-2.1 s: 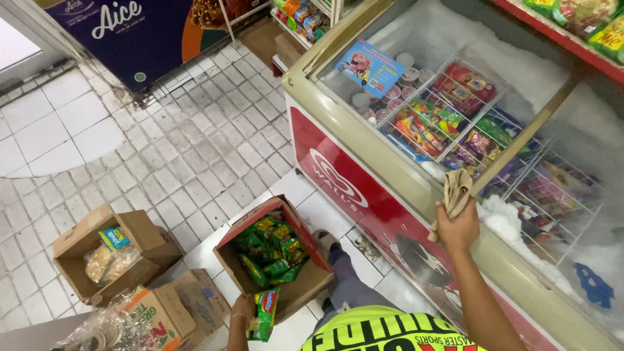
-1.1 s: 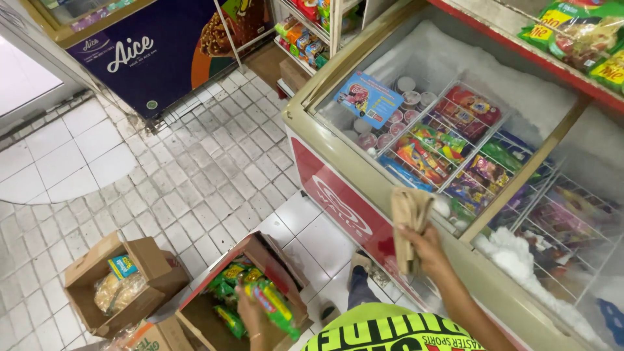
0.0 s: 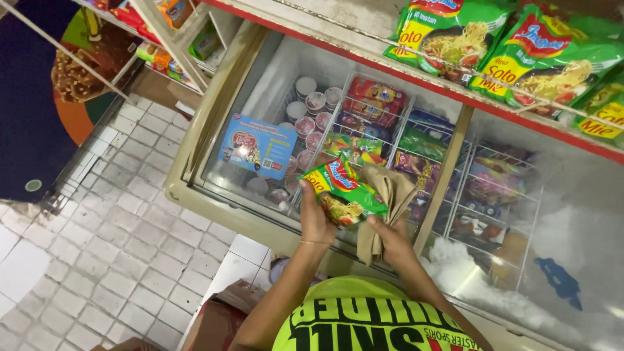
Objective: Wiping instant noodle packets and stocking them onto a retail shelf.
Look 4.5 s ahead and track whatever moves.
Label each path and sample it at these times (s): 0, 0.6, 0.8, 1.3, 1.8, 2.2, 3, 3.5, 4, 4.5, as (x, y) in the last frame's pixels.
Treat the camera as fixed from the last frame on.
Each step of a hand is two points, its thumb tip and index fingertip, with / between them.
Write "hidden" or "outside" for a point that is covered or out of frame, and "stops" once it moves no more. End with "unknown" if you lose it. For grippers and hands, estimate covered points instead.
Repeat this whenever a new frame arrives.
beige cloth: (388, 200) (371, 187) (384, 188) (374, 201) (385, 208) (387, 204) (364, 178) (365, 203) (363, 192) (363, 192)
green instant noodle packet: (343, 193) (316, 187) (301, 171) (315, 189) (326, 191) (336, 184) (315, 156) (311, 132) outside outside
left hand: (303, 177)/(326, 176) (309, 197)/(307, 183) (296, 171)/(294, 169) (308, 188)/(308, 183) (301, 169)/(311, 178) (314, 170)/(321, 168) (299, 140)/(303, 147) (295, 118)/(297, 115) (292, 5)/outside outside
right hand: (370, 223)/(379, 201) (346, 190)/(354, 182) (349, 190)/(370, 179) (343, 201)/(359, 201) (358, 201)/(358, 199) (370, 203)/(361, 197) (348, 183)/(362, 166) (363, 157)/(374, 143) (332, 50)/(356, 11) (362, 5)/outside

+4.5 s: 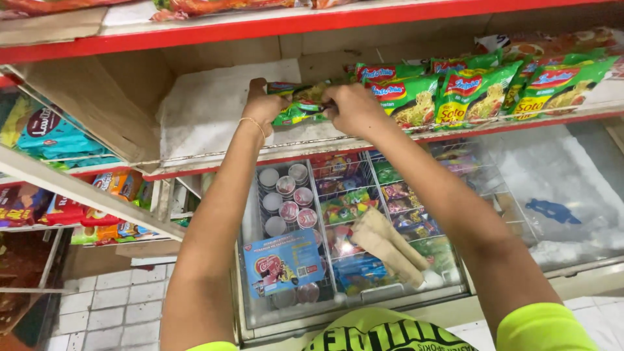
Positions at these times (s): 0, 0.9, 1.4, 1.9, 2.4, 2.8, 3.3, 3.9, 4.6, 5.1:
beige cloth: (390, 248) (390, 248) (390, 248) (390, 248) (390, 248) (390, 248) (347, 223) (314, 217) hidden hidden
green instant noodle packet: (303, 103) (329, 95) (329, 92) (327, 90) (328, 94) (317, 110) stops
left hand: (291, 104)/(266, 83) (320, 113)/(306, 93) (325, 112)/(303, 95) (299, 101)/(298, 94) (305, 96)/(296, 83) (252, 253)/(249, 254) outside outside outside outside
right hand: (330, 114)/(327, 106) (310, 135)/(319, 119) (315, 132)/(331, 129) (316, 130)/(336, 135) (323, 123)/(346, 128) (346, 217)/(353, 202) (349, 258)/(344, 228) (319, 242)/(316, 222) outside outside

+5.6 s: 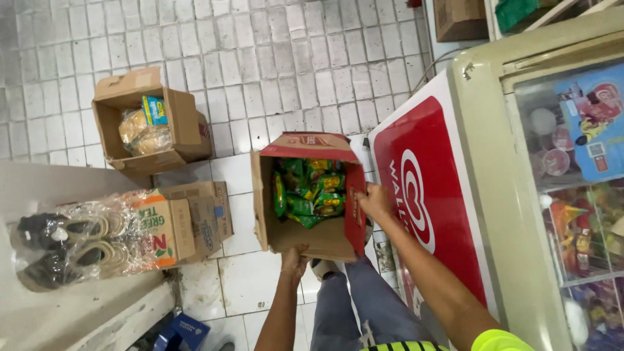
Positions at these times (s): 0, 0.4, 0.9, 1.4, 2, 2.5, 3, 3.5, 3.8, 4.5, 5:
beige cloth: (618, 229) (618, 229) (618, 229) (618, 229) (618, 229) (618, 229) outside outside outside outside outside
green instant noodle packet: hidden hidden hidden hidden (312, 166) (317, 169) (474, 182) (595, 234) (614, 259) outside outside
red and brown cardboard box of noodle packets: (310, 198) (343, 164) (331, 159) (332, 164) (332, 163) (339, 147) stops
left hand: (305, 244)/(297, 242) (342, 207)/(335, 208) (324, 198)/(321, 209) (338, 182)/(331, 187) (324, 178)/(310, 181) (304, 174)/(308, 172) (444, 190)/(470, 175) (583, 199)/(604, 211) outside outside outside
right hand: (361, 194)/(363, 196) (390, 154)/(393, 151) (373, 150)/(373, 146) (373, 159)/(377, 147) (379, 196)/(382, 186) (442, 207)/(447, 194) (600, 201)/outside (618, 310)/outside outside outside outside

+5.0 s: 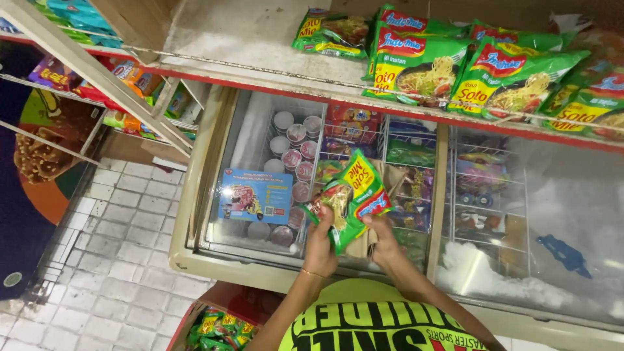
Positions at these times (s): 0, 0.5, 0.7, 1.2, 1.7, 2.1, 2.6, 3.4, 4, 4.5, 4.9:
beige cloth: (388, 195) (382, 193) (322, 204) (400, 174) (369, 182) (382, 199) (351, 201) (334, 196) (390, 205) (415, 194) (390, 117)
green instant noodle packet: (348, 200) (323, 195) (342, 180) (328, 194) (323, 192) (336, 186) (320, 196) (302, 180) (302, 183) (340, 175) (314, 103)
left hand: (324, 205)/(334, 206) (305, 197)/(303, 184) (313, 213)/(315, 203) (314, 201)/(305, 186) (317, 208)/(308, 193) (321, 213)/(315, 192) (326, 199)/(323, 194) (310, 195)/(305, 184) (282, 192)/(289, 189) (292, 197)/(303, 175) (300, 121)/(285, 105)
right hand: (369, 217)/(361, 206) (375, 225)/(387, 192) (323, 234)/(330, 199) (378, 197)/(393, 177) (360, 206)/(374, 181) (388, 205)/(370, 202) (344, 230)/(354, 195) (328, 233)/(343, 190) (383, 215)/(368, 188) (403, 217)/(402, 183) (378, 164)/(388, 142)

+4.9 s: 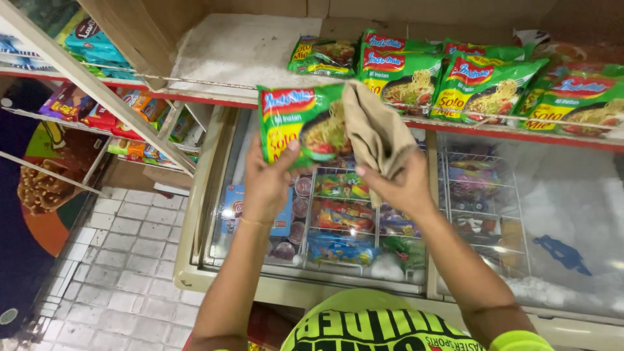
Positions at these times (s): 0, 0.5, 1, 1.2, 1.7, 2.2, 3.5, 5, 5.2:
beige cloth: (376, 135) (326, 89) (395, 95) (330, 110) (319, 95) (327, 89) (378, 218) (264, 344) (268, 343)
green instant noodle packet: (307, 125) (285, 47) (313, 37) (325, 39) (328, 41) (328, 45) (329, 50) stops
left hand: (295, 141)/(281, 127) (270, 55)/(260, 55) (298, 41)/(285, 37) (310, 39)/(300, 36) (307, 51)/(303, 45) (304, 58)/(302, 49) (287, 39)/(284, 36) (256, 339)/(245, 331) (260, 332)/(248, 324)
right hand: (369, 178)/(377, 157) (328, 116)/(332, 85) (384, 126)/(389, 111) (329, 135)/(336, 85) (309, 114)/(320, 71) (311, 99)/(336, 71) (390, 226)/(365, 208) outside/(260, 331) outside/(262, 333)

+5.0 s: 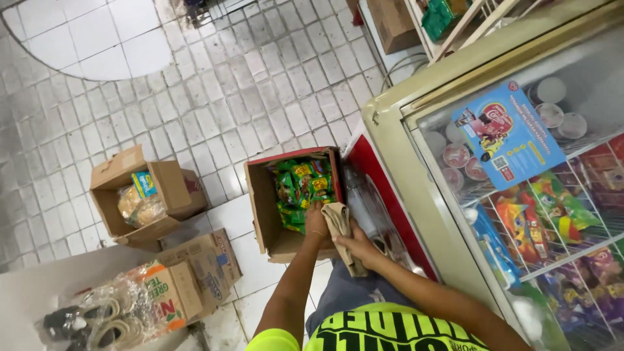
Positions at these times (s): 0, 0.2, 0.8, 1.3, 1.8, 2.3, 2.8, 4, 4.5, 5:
beige cloth: (340, 232) (344, 235) (344, 234) (413, 234) (545, 285) outside outside (608, 304) outside (573, 287)
green instant noodle packet: hidden hidden (302, 204) (360, 229) (487, 268) (553, 273) (578, 270) (601, 272) (587, 288) (557, 248)
left hand: (323, 215)/(320, 201) (322, 211)/(319, 196) (309, 217)/(300, 209) (345, 259)/(340, 229) (487, 257)/(488, 245) (536, 262)/(533, 248) (564, 259)/(566, 247) (583, 238)/(584, 243) (581, 251)/(586, 240) (532, 213)/(541, 253)
right hand: (334, 239)/(343, 220) (336, 243)/(343, 223) (333, 242)/(343, 215) (404, 245)/(412, 213) (512, 304)/(550, 282) (616, 304)/outside outside (598, 314)/(600, 304) (591, 326)/(618, 304) (554, 301)/(591, 286)

